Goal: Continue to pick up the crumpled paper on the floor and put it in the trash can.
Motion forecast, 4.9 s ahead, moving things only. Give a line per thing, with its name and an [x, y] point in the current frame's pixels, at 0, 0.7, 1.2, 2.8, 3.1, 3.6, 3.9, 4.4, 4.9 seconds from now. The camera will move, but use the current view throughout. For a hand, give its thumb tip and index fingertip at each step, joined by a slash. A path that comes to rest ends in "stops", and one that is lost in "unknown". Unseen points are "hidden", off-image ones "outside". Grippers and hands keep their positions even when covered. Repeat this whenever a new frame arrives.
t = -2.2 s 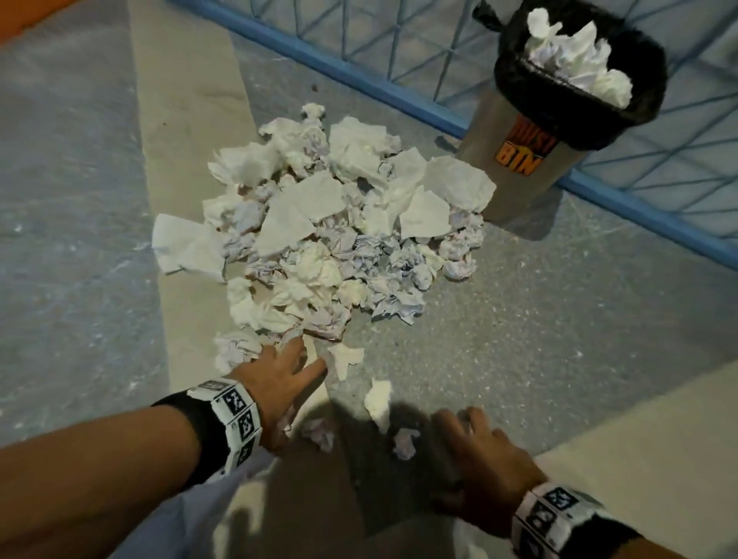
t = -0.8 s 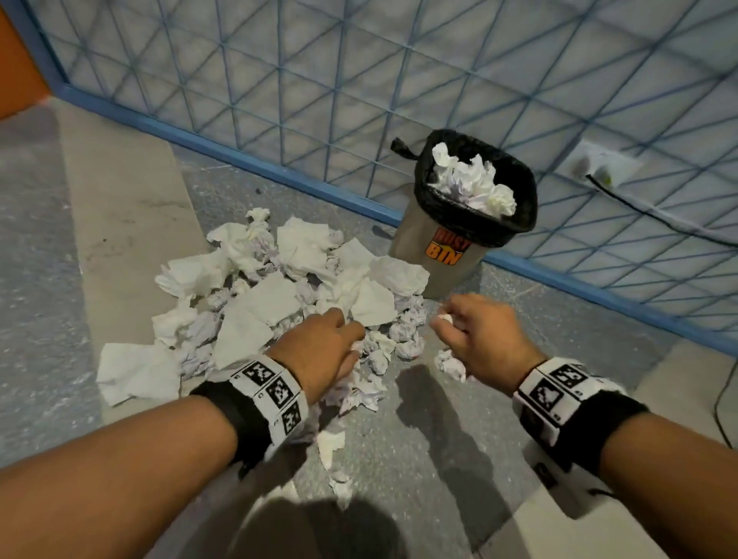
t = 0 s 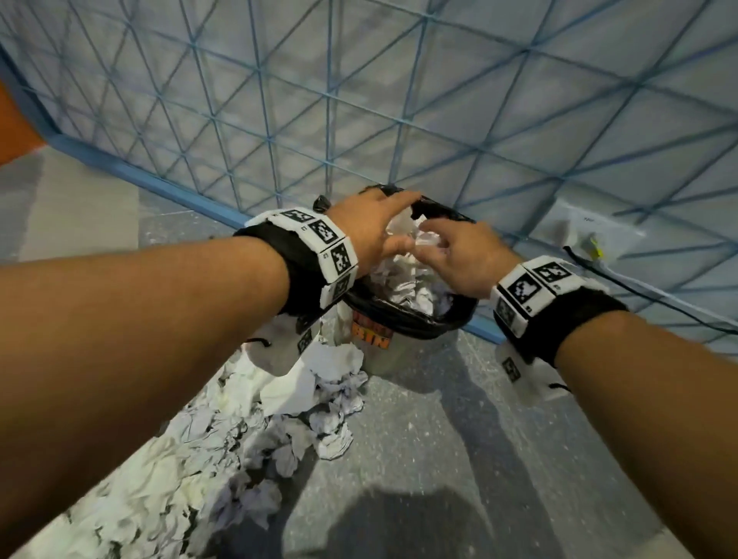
crumpled printed paper wad: [244, 504] [244, 504] [221, 504] [408, 268] hidden hidden hidden hidden hidden
crumpled cream paper ball: hidden hidden [188, 495] [403, 240] hidden hidden hidden hidden hidden
crumpled white paper wad: hidden hidden hidden hidden hidden [272, 444] [270, 444] [408, 204] [405, 250]
crumpled white paper piece: hidden hidden hidden hidden hidden [298, 460] [305, 475] [445, 252] [418, 273]
left hand: [416, 241]/[417, 189] [184, 510]/[197, 467] [166, 537]/[175, 517] [373, 278]/[365, 280] [338, 248]/[331, 244] [258, 483]/[274, 454] [250, 479]/[266, 469] [405, 241]/[420, 224] [402, 257]/[391, 260]
right hand: [413, 246]/[421, 228] [273, 511]/[276, 477] [233, 504]/[221, 495] [398, 284]/[407, 273] [393, 270]/[400, 239] [326, 465]/[308, 442] [322, 487]/[318, 462] [440, 279]/[452, 245] [421, 280]/[427, 276]

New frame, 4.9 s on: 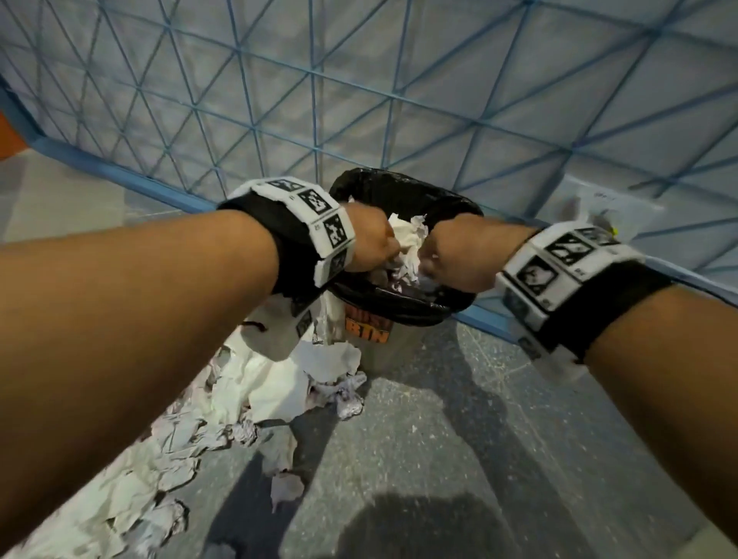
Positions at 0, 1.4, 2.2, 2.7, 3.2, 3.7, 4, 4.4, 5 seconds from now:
large crumpled white tissue bunch: [280, 390] [280, 390] [280, 390] [280, 390] [277, 431] [343, 167] [417, 219] [391, 251] [364, 230]
left hand: [398, 240]/[385, 247] [356, 240]/[361, 226] [380, 205]/[384, 183] [254, 438]/[272, 373] [247, 432]/[268, 417] [304, 164]/[325, 143] [383, 213]/[396, 198] [357, 279]/[360, 270] [238, 280]/[226, 256]
right hand: [419, 267]/[426, 262] [356, 390]/[362, 353] [413, 255]/[403, 196] [313, 496]/[315, 425] [311, 480]/[325, 472] [407, 257]/[423, 249] [449, 226]/[459, 222] [403, 282]/[405, 284] [336, 293]/[354, 250]

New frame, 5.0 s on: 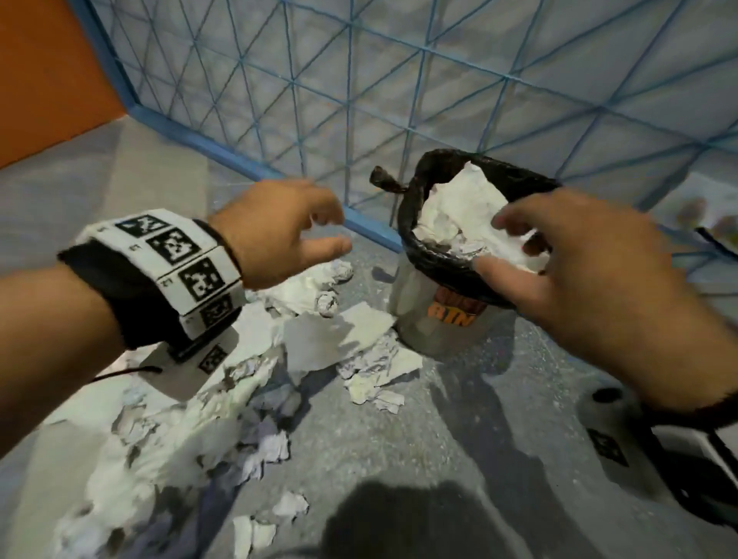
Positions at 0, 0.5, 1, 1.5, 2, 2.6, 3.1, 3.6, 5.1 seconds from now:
crumpled cream tissue wad: hidden [202, 433] [216, 433] [302, 249] [473, 217] [493, 221] [493, 221] [493, 221] hidden
crumpled printed paper ball: hidden [215, 482] [236, 470] [408, 281] [492, 261] [517, 257] [517, 257] hidden hidden
crumpled lavender-white paper ball: hidden hidden hidden [65, 544] [65, 544] [65, 544] [65, 544] [101, 553] [504, 242]
small crumpled paper ball: hidden hidden hidden [247, 507] [247, 507] [247, 507] [247, 507] [241, 521] [501, 257]
left hand: [358, 248]/[341, 225] [174, 522]/[196, 458] [201, 459]/[212, 435] [306, 272]/[314, 247] [464, 245]/[451, 242] [507, 207]/[516, 161] [175, 397]/[181, 355] [174, 558]/[173, 504] [500, 234]/[485, 219]
right hand: [472, 268]/[487, 228] outside/[236, 472] [241, 481]/[243, 447] [380, 309]/[393, 287] [497, 249]/[503, 255] [517, 237]/[549, 234] [241, 470]/[246, 397] outside/[213, 512] [514, 250]/[512, 256]

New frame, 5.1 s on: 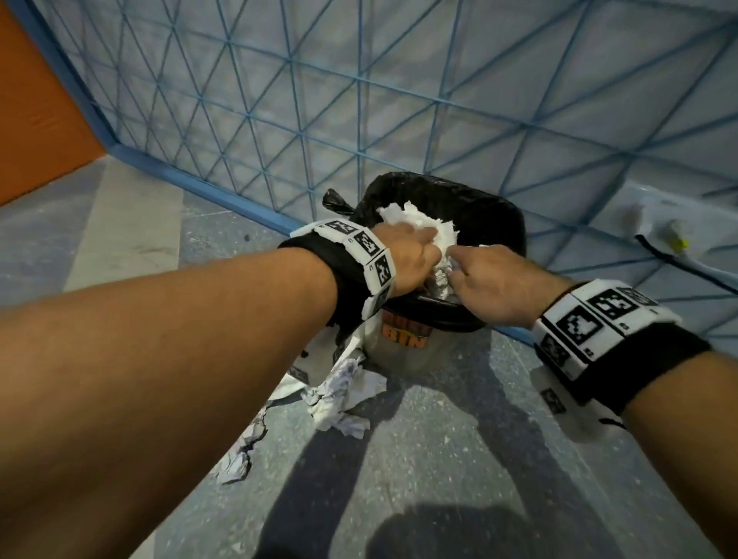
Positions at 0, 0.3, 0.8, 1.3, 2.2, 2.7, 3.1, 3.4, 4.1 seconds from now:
white tissue and crumpled paper bunch: [146, 413] [146, 413] [146, 413] [179, 431] [431, 193] [435, 242] [407, 218] stops
crumpled printed paper wad: [215, 449] [215, 449] [215, 449] [189, 494] [444, 240] [440, 270] [435, 257] stops
crumpled printed paper bunch: [344, 399] [344, 399] [344, 399] [344, 399] [344, 399] [344, 399] [344, 399] [344, 399] [320, 411]
left hand: [434, 254]/[428, 238] [402, 193]/[411, 163] [138, 446]/[147, 391] [160, 454]/[160, 439] [420, 225]/[411, 217] [416, 267]/[409, 256] [337, 191]/[337, 166] [242, 335]/[249, 301] [265, 394]/[277, 384]
right hand: [452, 268]/[455, 274] [460, 209]/[471, 202] [170, 473]/[201, 395] [200, 483]/[202, 472] [432, 254]/[440, 220] [433, 272]/[445, 266] [391, 195]/[408, 154] [300, 389]/[310, 355] [315, 419]/[318, 389]

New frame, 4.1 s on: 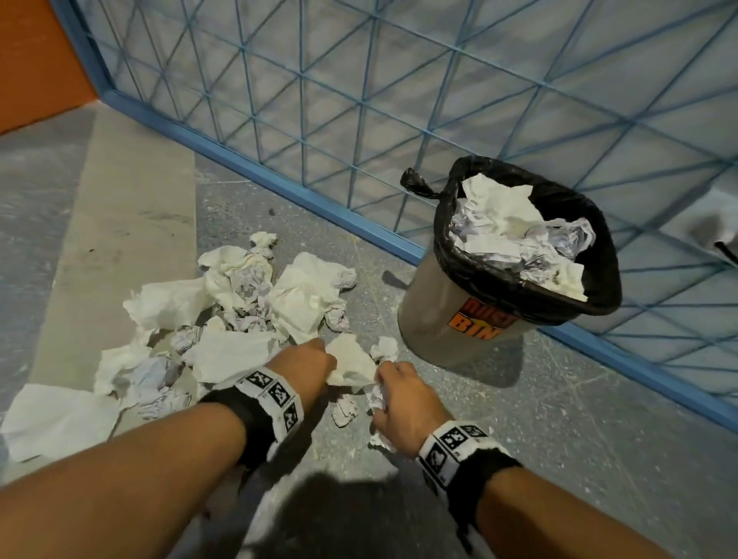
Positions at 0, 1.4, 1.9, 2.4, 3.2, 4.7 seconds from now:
folded white tissue sheet: [349, 361] [507, 221] [540, 208] [507, 212] [507, 212] hidden
crumpled printed paper bunch: [377, 401] [511, 279] [542, 257] [546, 264] [546, 264] hidden
crumpled cream paper scrap: hidden [347, 364] [347, 364] [347, 364] [315, 386] hidden
left hand: [319, 382]/[325, 371] [498, 255]/[493, 243] [535, 240]/[539, 221] [320, 303]/[321, 278] [307, 393]/[312, 376] [423, 205]/[413, 175]
right hand: [376, 409]/[376, 378] [527, 265]/[526, 273] [548, 242]/[554, 234] [372, 349]/[374, 315] [346, 429]/[345, 407] [506, 274]/[516, 247]

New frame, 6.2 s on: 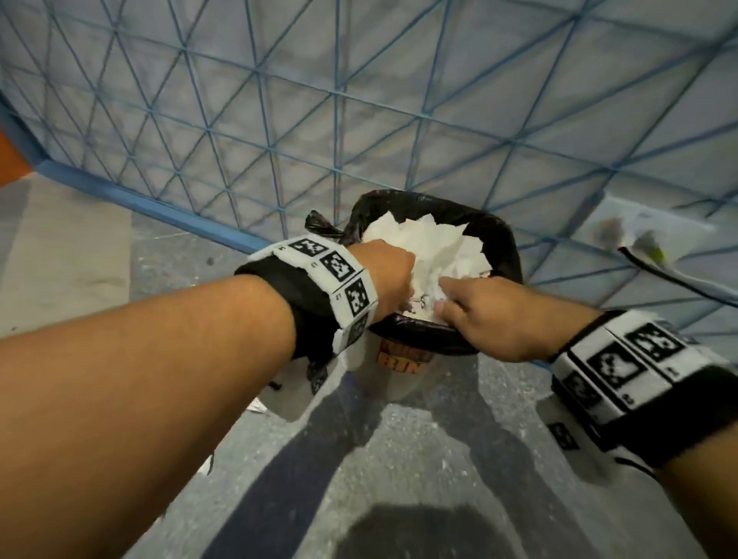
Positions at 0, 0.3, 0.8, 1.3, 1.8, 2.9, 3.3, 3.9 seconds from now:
flat white tissue sheet: hidden hidden hidden outside outside [326, 327] [426, 256] [362, 250]
creased white tissue sheet: [131, 433] [131, 433] [131, 433] [101, 526] [141, 530] [439, 278] [446, 269] [417, 268]
left hand: [411, 281]/[404, 267] [426, 272]/[409, 252] [119, 374]/[119, 345] [83, 498]/[62, 476] [43, 494]/[32, 504] unknown
right hand: [434, 307]/[448, 310] [442, 277]/[445, 292] [155, 401]/[176, 357] [125, 483]/[148, 445] [134, 497]/[149, 460] [432, 290]/[443, 291] [441, 283]/[444, 255] [195, 412]/[202, 366]

